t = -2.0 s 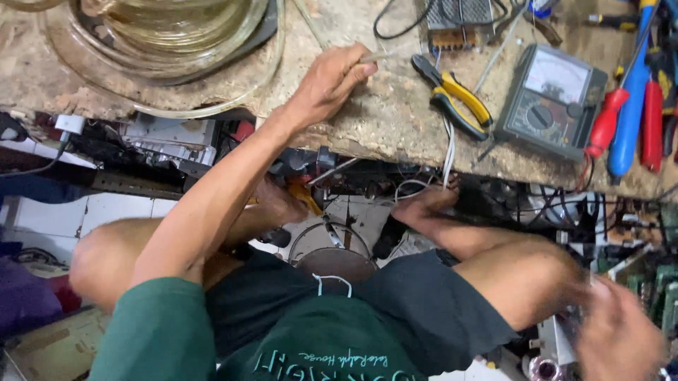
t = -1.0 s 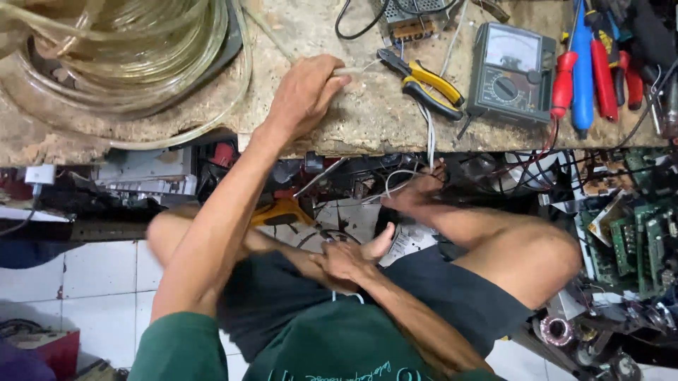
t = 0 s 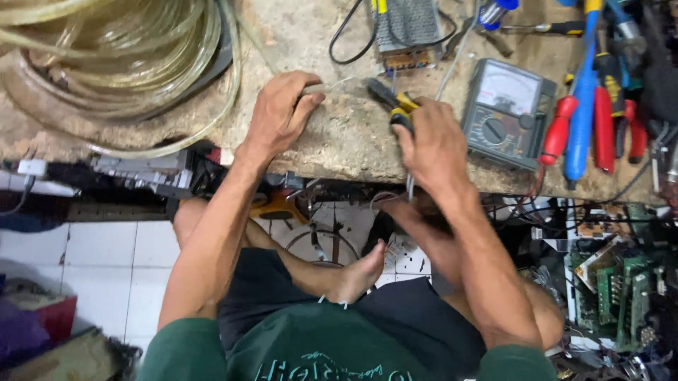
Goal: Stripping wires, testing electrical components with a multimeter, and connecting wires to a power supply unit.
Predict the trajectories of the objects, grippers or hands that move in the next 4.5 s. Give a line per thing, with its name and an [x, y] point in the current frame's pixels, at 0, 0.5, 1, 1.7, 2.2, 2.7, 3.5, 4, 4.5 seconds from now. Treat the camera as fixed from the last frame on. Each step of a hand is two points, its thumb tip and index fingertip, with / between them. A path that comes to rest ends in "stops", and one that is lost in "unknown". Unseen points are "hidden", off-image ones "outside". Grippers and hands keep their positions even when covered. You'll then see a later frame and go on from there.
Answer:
yellow and black cutting pliers: [398, 106] [592, 78] [599, 104] stops
white power cord with plug: [410, 185] [410, 185] [415, 144] [429, 175] [411, 149] [412, 139] [426, 148] [417, 167] [402, 195]
clear rope light end: [275, 72] [271, 65] [265, 63] [270, 66] [273, 66] [274, 66] [280, 69] [279, 74] [270, 73]
left hand: [318, 97]/[322, 85] [310, 94]/[319, 88] [305, 95]/[315, 84] [306, 99]/[315, 90] [312, 96]/[318, 88] [313, 97]/[319, 88] [317, 102]/[321, 95] [317, 98]/[317, 92] [317, 100]/[318, 98]
right hand: [395, 126]/[413, 118] [578, 87]/[606, 94] [480, 4]/outside [518, 180]/[515, 139] [471, 14]/[473, 10] [529, 28]/[539, 10] outside [435, 218]/[419, 207] [325, 203]/[314, 206]

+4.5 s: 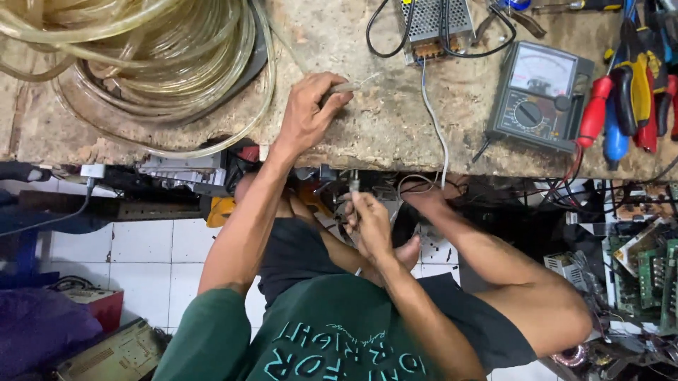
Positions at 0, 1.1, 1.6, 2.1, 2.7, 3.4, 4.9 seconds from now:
black power supply wire: [394, 42] [394, 42] [403, 17] [444, 42] [430, 105] [436, 96] [442, 110]
left hand: [348, 95]/[348, 92] [346, 92]/[345, 96] [348, 93]/[349, 94] [351, 97]/[352, 92] [346, 101]/[347, 98] [353, 114]/[354, 105] [349, 86]/[357, 89]
right hand: [355, 194]/[344, 197] [362, 203]/[367, 202] [495, 7]/[511, 8] [568, 40]/[589, 32] [500, 147]/[509, 130] [410, 138]/[417, 136] [374, 123]/[380, 126]

